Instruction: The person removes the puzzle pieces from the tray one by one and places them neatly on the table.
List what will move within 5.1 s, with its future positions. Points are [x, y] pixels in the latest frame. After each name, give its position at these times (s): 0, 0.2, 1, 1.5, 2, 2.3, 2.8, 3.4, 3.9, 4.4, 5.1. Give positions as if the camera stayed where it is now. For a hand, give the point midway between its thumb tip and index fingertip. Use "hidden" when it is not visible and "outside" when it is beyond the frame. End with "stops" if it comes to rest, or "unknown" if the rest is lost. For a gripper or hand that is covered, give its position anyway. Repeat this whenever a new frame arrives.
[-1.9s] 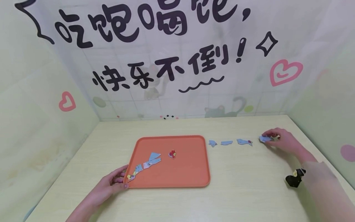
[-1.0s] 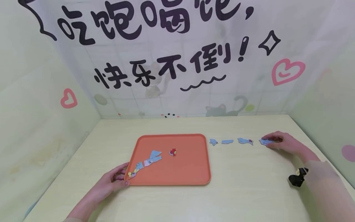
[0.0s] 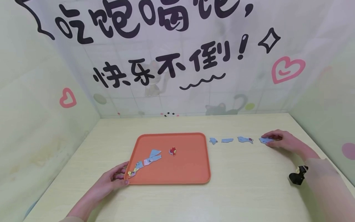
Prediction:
small red puzzle piece: [172, 151] [172, 151] [172, 151] [172, 151] [172, 151] [172, 151] [172, 151] [172, 151] [173, 151] [175, 151] [181, 144]
right hand: [257, 140] [257, 140] [243, 125] [219, 120] [191, 122] [180, 126] [168, 135] [164, 147] [165, 152] [167, 154] [173, 147]

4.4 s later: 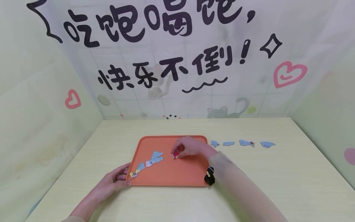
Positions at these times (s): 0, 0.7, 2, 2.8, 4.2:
small red puzzle piece: [176, 153] [183, 146] [216, 152] [218, 160] [216, 161]
right hand: [169, 155] [175, 149] [208, 154] [211, 160] [207, 155]

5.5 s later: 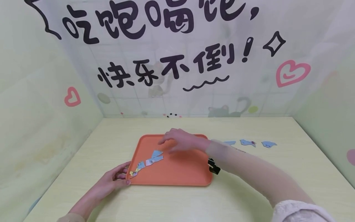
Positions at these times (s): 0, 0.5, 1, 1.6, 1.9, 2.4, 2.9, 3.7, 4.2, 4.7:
triangular blue puzzle piece: [157, 154] [157, 154] [156, 154] [158, 154] [161, 152] [170, 149] [186, 147] [214, 152] [226, 156] [232, 160]
right hand: [158, 148] [149, 150] [150, 153] [153, 154] [155, 152] [164, 150] [180, 148] [207, 153] [219, 156] [225, 160]

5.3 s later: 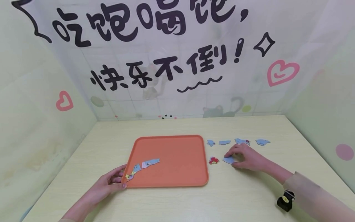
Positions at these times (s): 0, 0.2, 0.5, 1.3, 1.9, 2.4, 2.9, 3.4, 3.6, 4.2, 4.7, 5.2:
right hand: [222, 161] [222, 160] [222, 161] [218, 145] [197, 136] [173, 139] [153, 145] [141, 153] [140, 156] [142, 163] [143, 163] [145, 160]

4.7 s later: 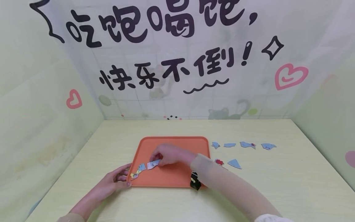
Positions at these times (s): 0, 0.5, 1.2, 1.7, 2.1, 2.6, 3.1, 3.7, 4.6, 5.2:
long blue and pink puzzle piece: [155, 163] [156, 160] [173, 151] [191, 147] [207, 147] [228, 147] [245, 152] [254, 159] [255, 163] [255, 164]
right hand: [148, 163] [150, 160] [165, 151] [184, 146] [200, 147] [221, 147] [237, 152] [247, 158] [247, 162] [247, 163]

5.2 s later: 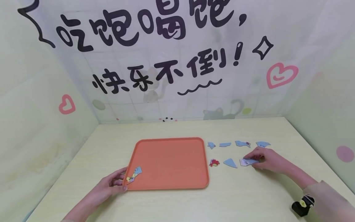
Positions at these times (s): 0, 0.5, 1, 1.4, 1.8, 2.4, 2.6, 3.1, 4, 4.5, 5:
right hand: [241, 161] [241, 161] [241, 161] [241, 162] [241, 162] [228, 149] [216, 145] [181, 143] [136, 164] [132, 171] [133, 172]

